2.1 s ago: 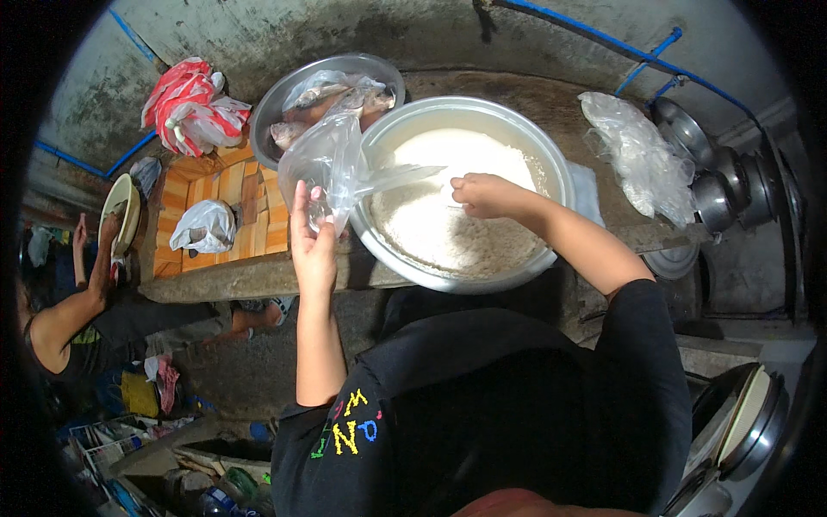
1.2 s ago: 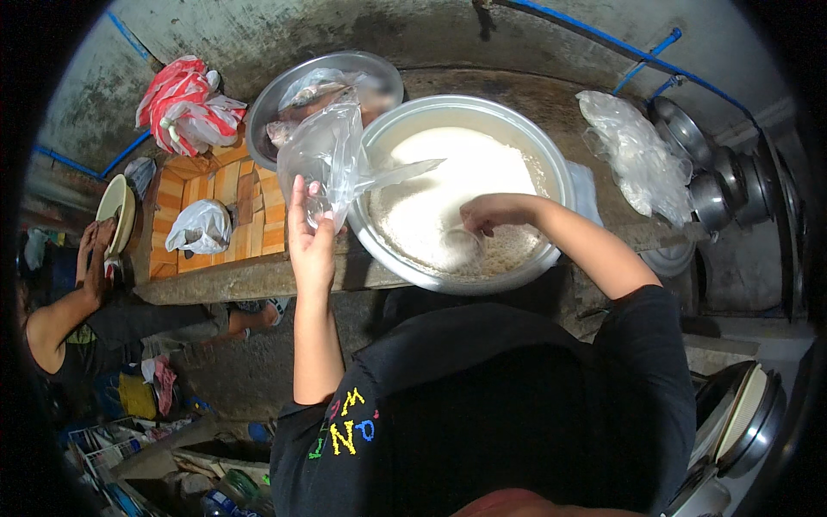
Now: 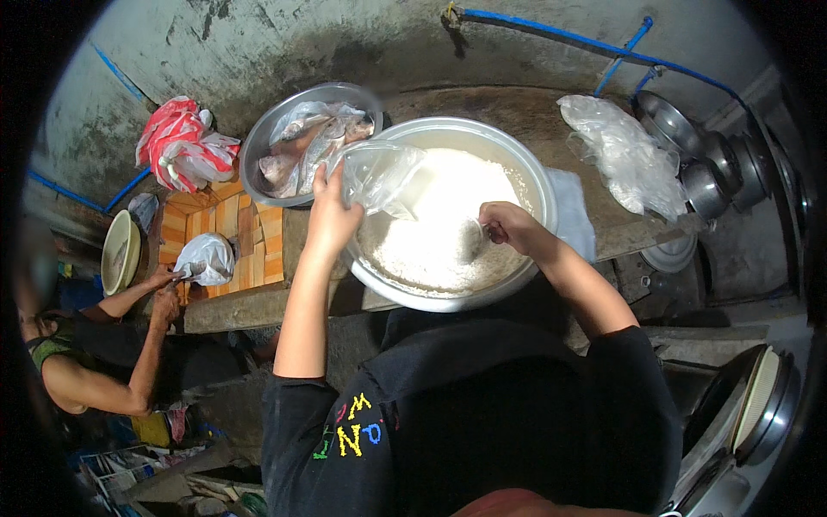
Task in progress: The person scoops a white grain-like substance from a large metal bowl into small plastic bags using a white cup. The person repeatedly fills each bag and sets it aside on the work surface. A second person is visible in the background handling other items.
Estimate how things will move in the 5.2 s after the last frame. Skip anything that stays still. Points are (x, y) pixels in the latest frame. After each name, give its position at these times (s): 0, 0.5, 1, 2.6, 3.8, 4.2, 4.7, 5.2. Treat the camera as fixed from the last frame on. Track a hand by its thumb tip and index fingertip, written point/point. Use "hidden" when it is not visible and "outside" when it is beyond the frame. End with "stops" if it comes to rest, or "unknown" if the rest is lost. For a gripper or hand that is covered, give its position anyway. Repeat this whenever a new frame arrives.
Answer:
white cup: (465, 239) (460, 185) (440, 173) (490, 226) stops
small clear plastic bag: (381, 178) (421, 192) (433, 222) (430, 213) (633, 197) (664, 133) hidden hidden
left hand: (356, 205)/(340, 162) (403, 208)/(410, 145) (430, 206)/(424, 144) (401, 185)/(402, 134) (652, 146)/(660, 131) (799, 271)/(795, 255) unknown
right hand: (483, 217)/(488, 223) (504, 167)/(512, 178) (442, 182)/(451, 176) (470, 186)/(475, 193) (660, 144)/(654, 147) (706, 122)/(700, 121) (616, 171)/(627, 164) (487, 217)/(473, 203)

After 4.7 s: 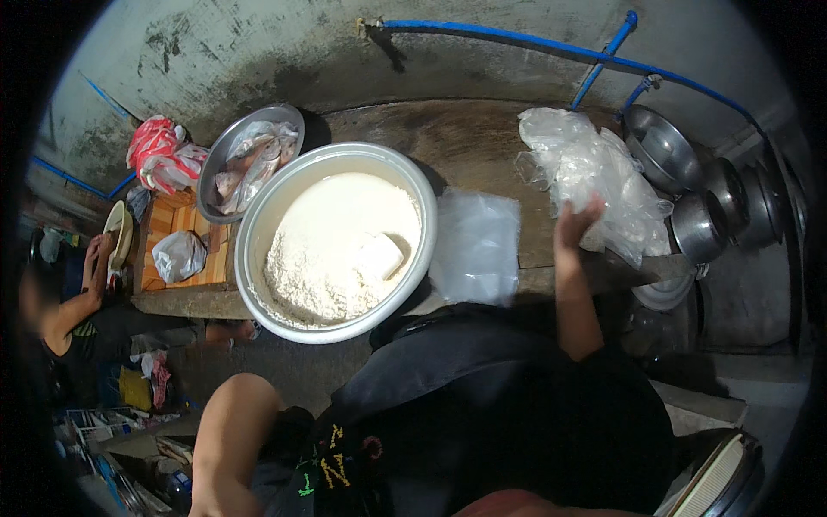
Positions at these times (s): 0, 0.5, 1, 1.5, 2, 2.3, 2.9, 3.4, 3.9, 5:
large metal bowl of white grains: (336, 242) (336, 242) (336, 242) (336, 242) (336, 242) (336, 242) (337, 239) (345, 239) (352, 240) (370, 248)
white cup: (379, 256) (379, 256) (367, 192) (351, 211) (389, 203) (350, 195) (358, 199) (408, 240) (425, 234) (437, 170)
right hand: (568, 201)/(585, 194) (372, 248)/(363, 232) (373, 209)/(375, 203) (369, 219)/(374, 214) (392, 182)/(400, 185) (358, 198)/(364, 192) (377, 233)/(373, 227) (431, 250)/(436, 243) (449, 236)/(446, 239) (482, 154)/(468, 162)

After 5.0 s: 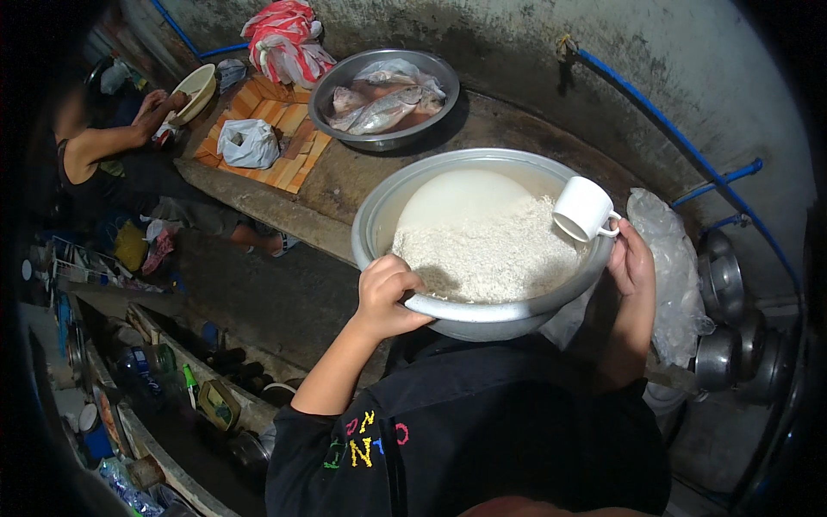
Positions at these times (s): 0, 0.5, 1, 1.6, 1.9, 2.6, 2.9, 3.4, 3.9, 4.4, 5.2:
large metal bowl of white grains: (482, 242) (481, 235) (476, 228) (473, 223) (474, 221) (473, 210) (473, 208) (473, 205) (475, 202) (476, 201) (475, 195)
white cup: (581, 209) (579, 190) (568, 163) (562, 149) (561, 152) (557, 130) (557, 129) (557, 126) (556, 120) (555, 119) (546, 110)
left hand: (436, 299)/(418, 287) (437, 286)/(418, 269) (423, 268)/(399, 251) (417, 261)/(393, 241) (416, 258)/(394, 236) (414, 232)/(393, 190) (415, 229)/(385, 166) (422, 225)/(375, 141) (428, 217)/(380, 130) (431, 212)/(385, 125) (425, 197)/(378, 116)
right hand: (625, 220)/(612, 219) (622, 195)/(611, 199) (615, 168)/(600, 171) (609, 151)/(595, 155) (606, 151)/(593, 157) (601, 130)/(588, 134) (600, 127)/(586, 130) (600, 124)/(586, 127) (600, 120)/(586, 124) (596, 116)/(583, 122) (584, 103)/(572, 110)

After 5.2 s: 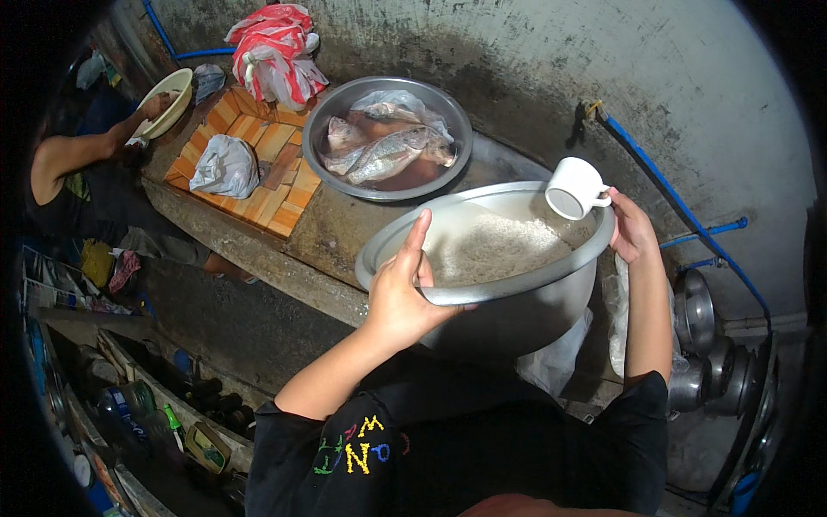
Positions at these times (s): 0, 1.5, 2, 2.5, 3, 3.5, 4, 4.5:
large metal bowl of white grains: (486, 262) (484, 257) (483, 253) (482, 251) (481, 250) (484, 254) (482, 249) (479, 246)
white cup: (574, 189) (571, 180) (568, 175) (568, 173) (566, 170) (569, 173) (564, 166) (562, 162)
left hand: (468, 304)/(421, 207) (452, 289)/(416, 201) (464, 287)/(412, 192) (452, 283)/(411, 193) (452, 282)/(409, 193) (457, 289)/(417, 199) (467, 281)/(410, 187) (460, 275)/(407, 182)
right hand: (613, 189)/(600, 193) (610, 181)/(597, 186) (609, 178)/(595, 181) (608, 174)/(593, 179) (607, 172)/(591, 176) (608, 177)/(594, 179) (603, 166)/(590, 168) (602, 165)/(589, 168)

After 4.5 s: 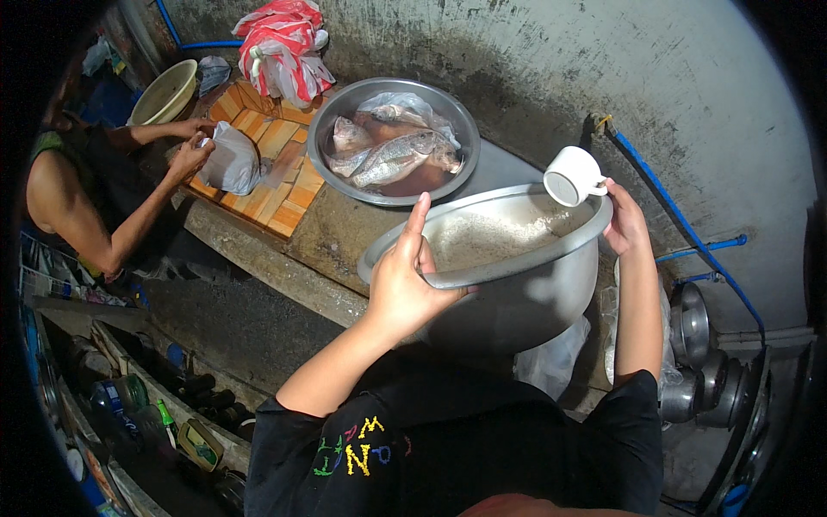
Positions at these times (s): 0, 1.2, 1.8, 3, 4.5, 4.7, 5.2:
large metal bowl of white grains: (486, 258) (483, 297) (465, 299) stops
white cup: (571, 177) (558, 319) (514, 349) (489, 334) stops
small clear plastic bag: hidden hidden hidden (557, 349) (562, 362) (587, 374) (569, 386)
left hand: (468, 288)/(420, 193) (420, 367)/(445, 337) (379, 345)/(401, 318) (430, 350)/(446, 328) (571, 394)/(574, 380) (590, 391)/(583, 388) (574, 385)/(569, 378)
right hand: (610, 181)/(596, 183) (586, 339)/(577, 336) (532, 371)/(527, 365) (517, 387)/(529, 367) (572, 374)/(573, 375) (574, 394)/(584, 395) (597, 386)/(601, 379)

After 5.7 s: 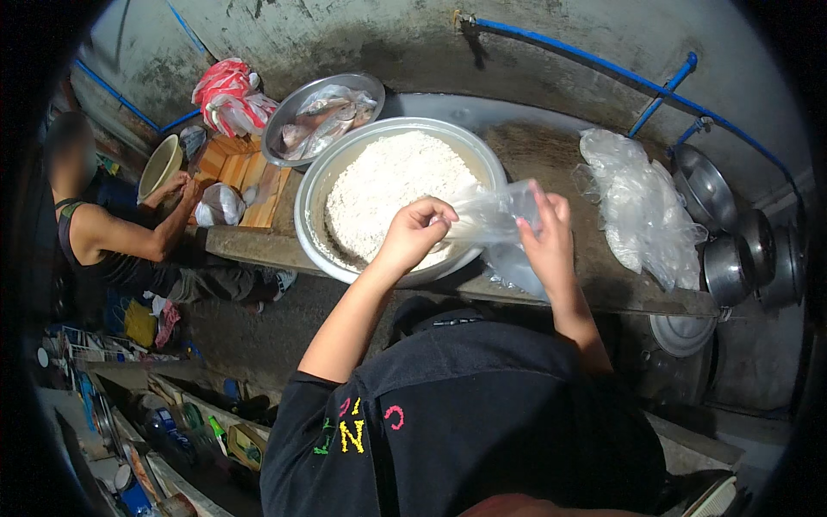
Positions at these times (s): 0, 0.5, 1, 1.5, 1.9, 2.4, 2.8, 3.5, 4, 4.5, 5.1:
white cup: (430, 229) (430, 229) (438, 234) (448, 165) (406, 184) (359, 217) (368, 226) (407, 213) (367, 151) (356, 146) (339, 159)
small clear plastic bag: (488, 217) (359, 101) (352, 189) (301, 151) (283, 164) (284, 159) (300, 152) (373, 161) (388, 183) (382, 189) (357, 195)
left hand: (443, 228)/(453, 218) (310, 161)/(307, 124) (316, 207)/(319, 170) (287, 194)/(276, 162) (265, 202)/(250, 168) (259, 201)/(251, 166) (282, 193)/(267, 158) (345, 190)/(338, 140) (360, 191)/(362, 141) (351, 172)/(357, 129) (338, 176)/(347, 135)
right hand: (522, 221)/(527, 193) (412, 140)/(382, 119) (469, 243)/(469, 235) (455, 176)/(467, 173) (408, 184)/(418, 189) (368, 224)/(377, 227) (392, 204)/(393, 212) (448, 195)/(446, 202) (411, 136)/(409, 148) (367, 180)/(372, 172) (358, 180)/(368, 171)

